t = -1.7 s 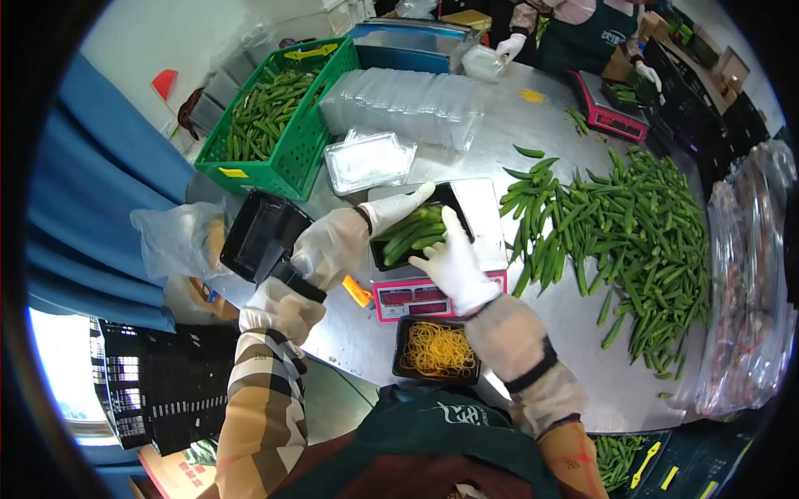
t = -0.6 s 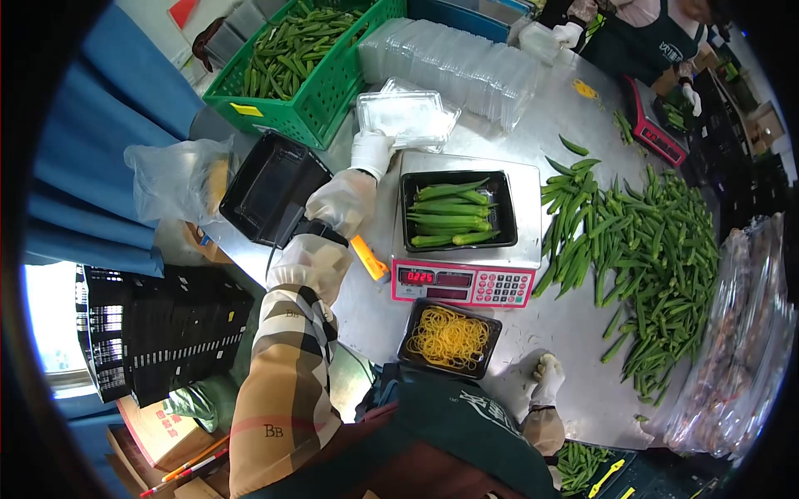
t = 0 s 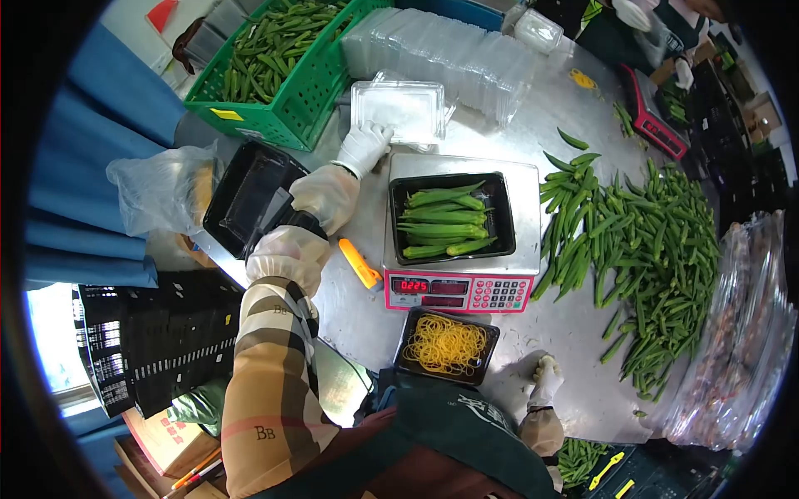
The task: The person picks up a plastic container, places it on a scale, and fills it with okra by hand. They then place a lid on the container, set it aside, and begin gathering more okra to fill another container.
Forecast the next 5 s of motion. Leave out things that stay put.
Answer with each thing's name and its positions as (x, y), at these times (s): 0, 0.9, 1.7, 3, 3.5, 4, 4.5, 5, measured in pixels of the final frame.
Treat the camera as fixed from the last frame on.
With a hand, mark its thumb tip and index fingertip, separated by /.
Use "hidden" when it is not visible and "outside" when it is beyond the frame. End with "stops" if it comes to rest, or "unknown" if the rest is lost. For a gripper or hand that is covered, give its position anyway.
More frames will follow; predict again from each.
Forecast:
clear plastic lid: (397, 112) (398, 108) (399, 107) (401, 90) (439, 98) (460, 305) (444, 213) (450, 218)
clear plastic lid: hidden hidden hidden (413, 91) (458, 43) (441, 99) stops
left hand: (380, 139)/(380, 134) (385, 124)/(383, 121) (395, 140)/(394, 137) (393, 101)/(399, 94) (420, 78)/(425, 64) (429, 259)/(436, 254) (393, 197)/(377, 158) (401, 199)/(394, 170)
right hand: (546, 358)/(542, 360) (546, 360)/(541, 359) (547, 359)/(542, 359) (552, 362)/(548, 361) (626, 352)/(635, 340) (572, 277)/(545, 251) (509, 207)/(511, 190) (510, 216)/(513, 198)

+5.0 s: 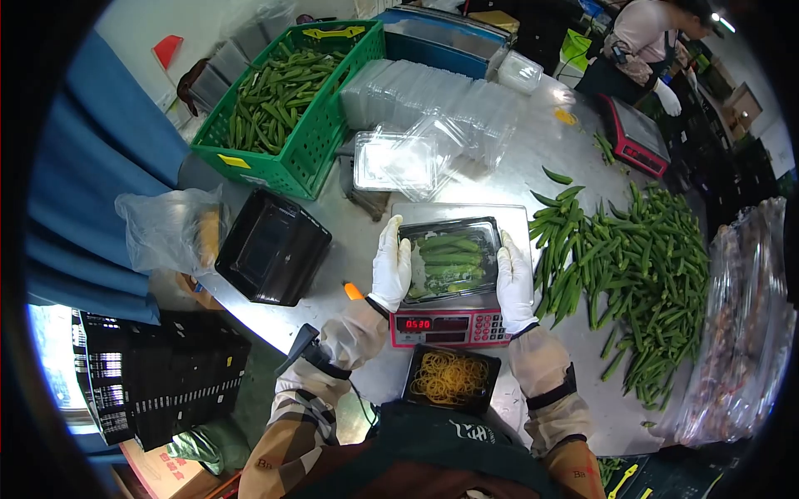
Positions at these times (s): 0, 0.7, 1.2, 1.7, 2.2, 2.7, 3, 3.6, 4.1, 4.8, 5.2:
black tray of okra: (449, 262) (453, 260) (451, 270) (455, 276) (467, 287) (454, 274) (461, 274) (463, 306) (505, 404) (531, 456) (526, 431)
clear plastic lid: (449, 259) (453, 257) (451, 269) (455, 274) (467, 284) (454, 271) (461, 271) (461, 304) (504, 402) (530, 454) (526, 432)
left hand: (404, 245)/(397, 218) (404, 233)/(402, 217) (402, 236)/(407, 232) (399, 243)/(412, 242) (427, 253)/(425, 240) (401, 223)/(408, 229) (407, 233)/(417, 240) (398, 280)/(415, 289) (478, 409)/(484, 383) (504, 461)/(532, 424) (514, 446)/(519, 407)
right hand: (503, 254)/(505, 237) (505, 219)/(499, 219) (500, 225)/(493, 229) (510, 284)/(503, 281) (512, 295)/(509, 282) (503, 269)/(519, 240) (500, 249)/(510, 225) (510, 276)/(506, 274) (538, 377)/(531, 361) (589, 413)/(573, 409) (589, 401)/(582, 393)

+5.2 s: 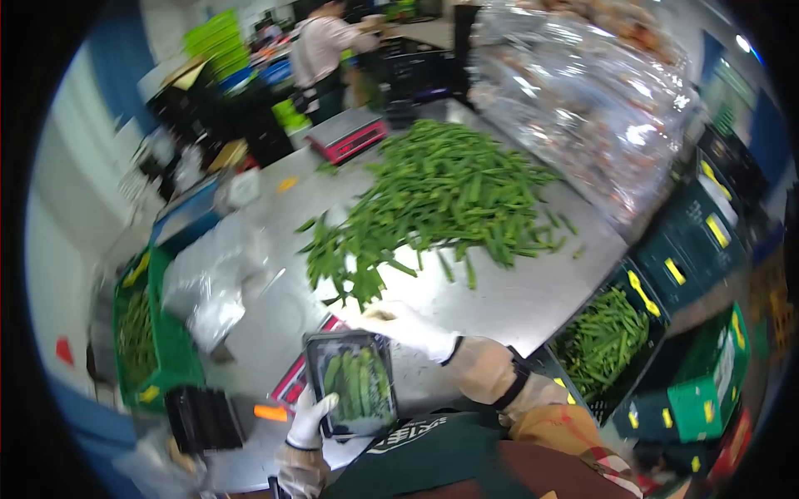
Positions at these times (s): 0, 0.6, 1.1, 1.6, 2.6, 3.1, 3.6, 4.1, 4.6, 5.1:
black tray of okra: (352, 384) (325, 381) (306, 401) (286, 432) (342, 416) (312, 418) (342, 380) (347, 379) (349, 395) (378, 389)
clear plastic lid: (352, 384) (324, 381) (306, 401) (285, 433) (336, 419) (298, 428) (335, 381) (341, 380) (339, 396) (378, 388)
left hand: (337, 398)/(332, 374) (293, 401)/(300, 387) (276, 425)/(287, 410) (266, 455)/(272, 440) (301, 434)/(316, 412) (280, 422)/(298, 385) (315, 391)/(332, 368) (315, 385)/(336, 364) (301, 385)/(327, 365) (334, 365)/(353, 357)
right hand: (362, 325)/(361, 326) (346, 364)/(345, 363) (343, 394)/(337, 393) (366, 396)/(365, 390) (332, 389)/(323, 385) (348, 404)/(348, 402) (362, 359)/(353, 356) (368, 336)/(366, 340) (374, 313)/(372, 326) (415, 342)/(394, 338)

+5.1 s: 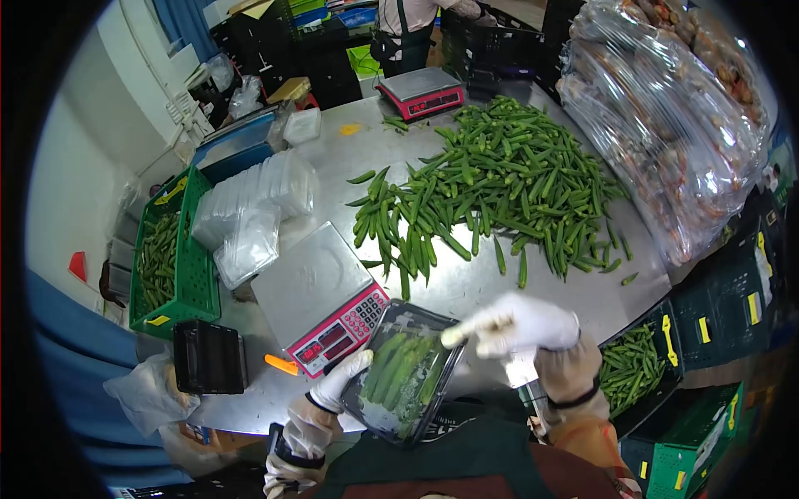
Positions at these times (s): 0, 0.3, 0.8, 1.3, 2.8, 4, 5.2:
black tray of okra: (402, 372) (384, 334) (334, 193) (335, 162) (335, 162) (335, 162) hidden
clear plastic lid: (402, 372) (384, 333) (333, 189) (334, 159) (334, 159) (334, 159) hidden
yellow rubber band: (415, 353) (385, 330) hidden hidden hidden hidden hidden
small handful of okra: hidden hidden hidden hidden (440, 218) (474, 235) (470, 256)
small handful of okra: hidden hidden hidden hidden (598, 206) (543, 185) (586, 204)
left hand: (370, 351)/(391, 342) (344, 315)/(364, 310) (321, 180)/(324, 182) (398, 163)/(395, 161) (442, 207)/(441, 211) (482, 233)/(482, 235) (479, 253)/(476, 249)
right hand: (474, 357)/(449, 344) (467, 353)/(454, 337) (534, 167)/(529, 171) (500, 133)/(508, 128) (607, 195)/(601, 195) (529, 187)/(540, 190) (577, 205)/(579, 205)

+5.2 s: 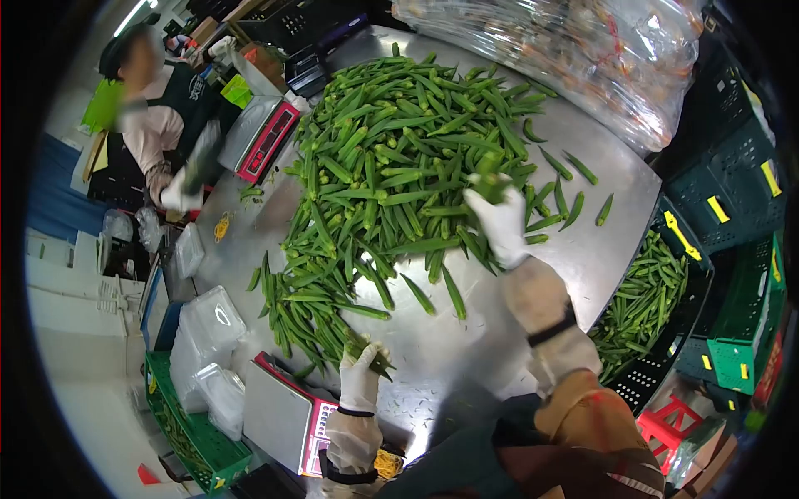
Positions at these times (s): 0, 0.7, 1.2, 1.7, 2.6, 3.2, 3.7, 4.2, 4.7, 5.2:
okra pod: hidden hidden (496, 239) (536, 227) (600, 208) hidden hidden hidden hidden hidden
long okra pod: hidden hidden hidden hidden hidden hidden hidden (407, 415) (405, 421) (429, 416)
bunch of okra pods: hidden hidden hidden hidden hidden hidden (492, 322) (505, 323) (546, 336) (535, 372)
left hand: (374, 344)/(371, 337) (483, 372)/(485, 354) (440, 361)/(443, 350) (426, 354)/(429, 345) (356, 332)/(360, 323) (385, 332)/(363, 303) (433, 412)/(403, 388) (398, 437)/(382, 424) (406, 439)/(402, 416) (430, 435)/(428, 408)
right hand: (474, 194)/(481, 183) (588, 256)/(594, 244) (490, 232)/(490, 226) (449, 167)/(474, 158) (586, 240)/(596, 218) (413, 348)/(397, 318) (509, 346)/(504, 307) (523, 334)/(523, 313) (549, 346)/(543, 337) (542, 378)/(530, 362)

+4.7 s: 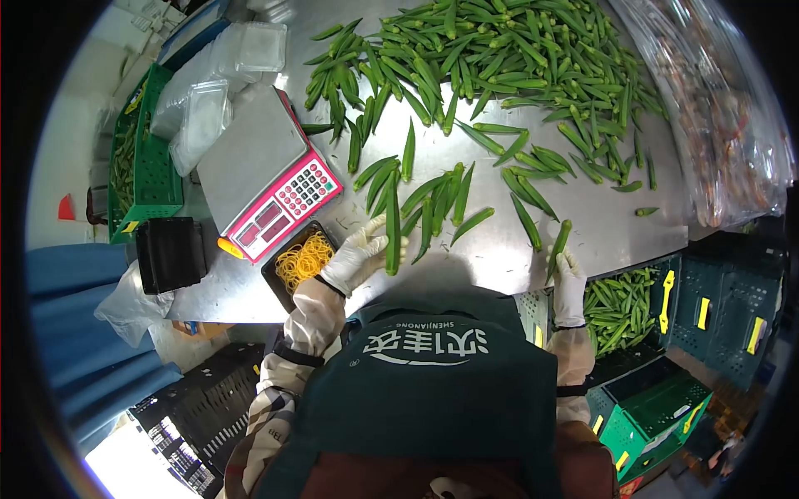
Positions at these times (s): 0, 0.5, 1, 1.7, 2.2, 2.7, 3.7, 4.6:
long okra pod: (393, 225) (430, 228) (429, 225) (426, 221) (426, 221) (426, 221) (427, 221) hidden
bunch of okra pods: (558, 248) (547, 260) (662, 315) (533, 236) (488, 237) (488, 230) (561, 238) (567, 222)
bunch of okra pods: (381, 187) (381, 187) (381, 187) (377, 190) (383, 233) (381, 228) (399, 216) (396, 208)
left hand: (387, 239)/(393, 218) (427, 243)/(436, 219) (467, 220)/(474, 212) (383, 207)/(380, 202) (392, 226)/(400, 220) (401, 223)/(401, 219) (415, 202)/(419, 197) (415, 202)/(410, 189)
right hand: (556, 257)/(554, 248) (553, 267)/(546, 249) (664, 313)/(671, 292) (518, 236)/(519, 223) (478, 238)/(475, 228) (473, 224)/(472, 219) (559, 227)/(557, 215) (557, 211)/(558, 197)

